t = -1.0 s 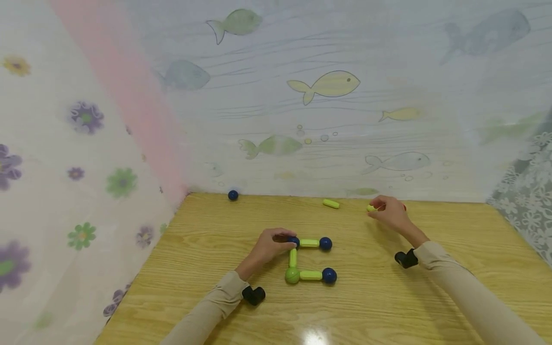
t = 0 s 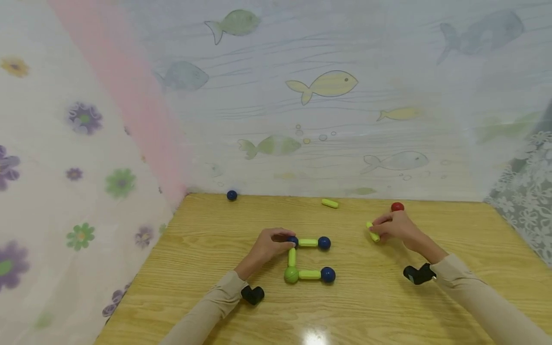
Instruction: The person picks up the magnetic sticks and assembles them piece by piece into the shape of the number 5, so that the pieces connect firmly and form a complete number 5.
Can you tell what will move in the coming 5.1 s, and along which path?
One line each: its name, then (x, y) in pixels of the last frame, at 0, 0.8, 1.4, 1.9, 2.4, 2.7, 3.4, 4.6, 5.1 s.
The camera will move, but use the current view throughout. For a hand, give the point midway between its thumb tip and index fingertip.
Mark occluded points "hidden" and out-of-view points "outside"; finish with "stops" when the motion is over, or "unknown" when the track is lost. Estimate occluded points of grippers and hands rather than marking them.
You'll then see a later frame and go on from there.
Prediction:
yellow-green magnetic stick: (373, 231) (365, 260) (346, 288) (333, 297) stops
right hand: (368, 227) (361, 254) (342, 281) (330, 289) (328, 288) (328, 289) (329, 289) (387, 219) (389, 205)

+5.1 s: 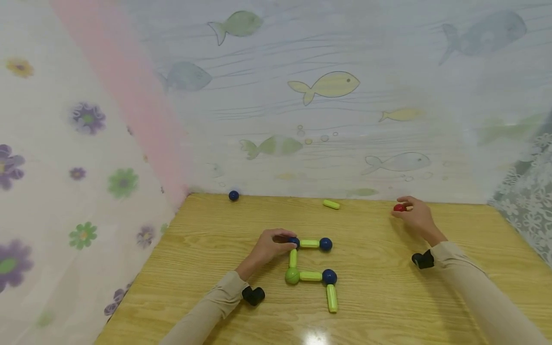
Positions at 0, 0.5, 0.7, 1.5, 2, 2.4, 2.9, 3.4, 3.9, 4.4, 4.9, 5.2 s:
red magnetic ball: (400, 209) (399, 215) (398, 220) (374, 270) (352, 306) (343, 316) (336, 314) stops
right hand: (391, 206) (393, 214) (392, 219) (369, 269) (347, 304) (336, 316) (324, 315) (322, 312) (322, 312) (328, 302) (337, 249) (337, 220)

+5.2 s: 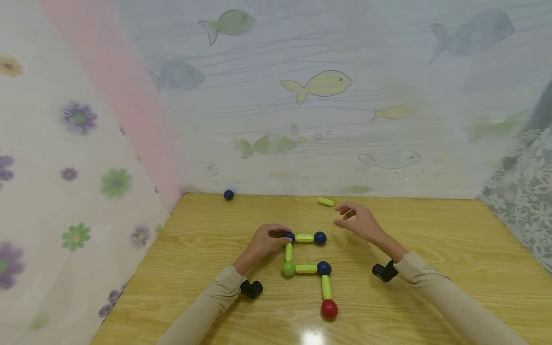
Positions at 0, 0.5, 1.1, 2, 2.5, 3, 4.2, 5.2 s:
yellow-green magnetic stick: (326, 201) (326, 201) (322, 203) (335, 240) (324, 274) (308, 300) (312, 305) (311, 307)
left hand: (289, 235) (289, 235) (289, 235) (290, 234) (290, 234) (290, 234) (290, 233) (277, 225)
right hand: (332, 217) (324, 204) (319, 204) (335, 241) (323, 277) (306, 301) (311, 308) (309, 308)

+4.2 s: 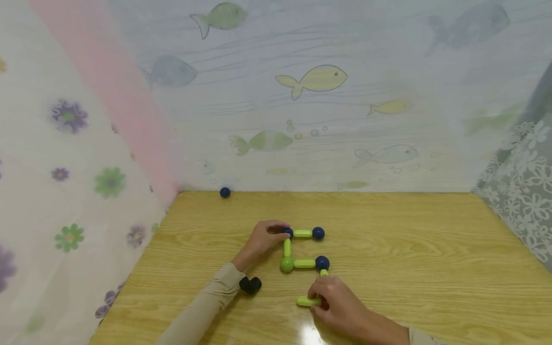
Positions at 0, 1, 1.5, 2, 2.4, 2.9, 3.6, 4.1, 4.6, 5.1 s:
dark blue magnetic ball: (225, 193) (225, 193) (225, 193) (225, 193) (227, 191) (226, 195) (241, 219) (257, 253) (272, 278) (282, 296)
left hand: (287, 230) (274, 222) (230, 197) (219, 192) (225, 191) (226, 194) (240, 217) (257, 251) (271, 277) (281, 294)
right hand: (308, 304) (306, 304) (306, 306) (317, 303) (321, 306) (321, 306) (313, 305) stops

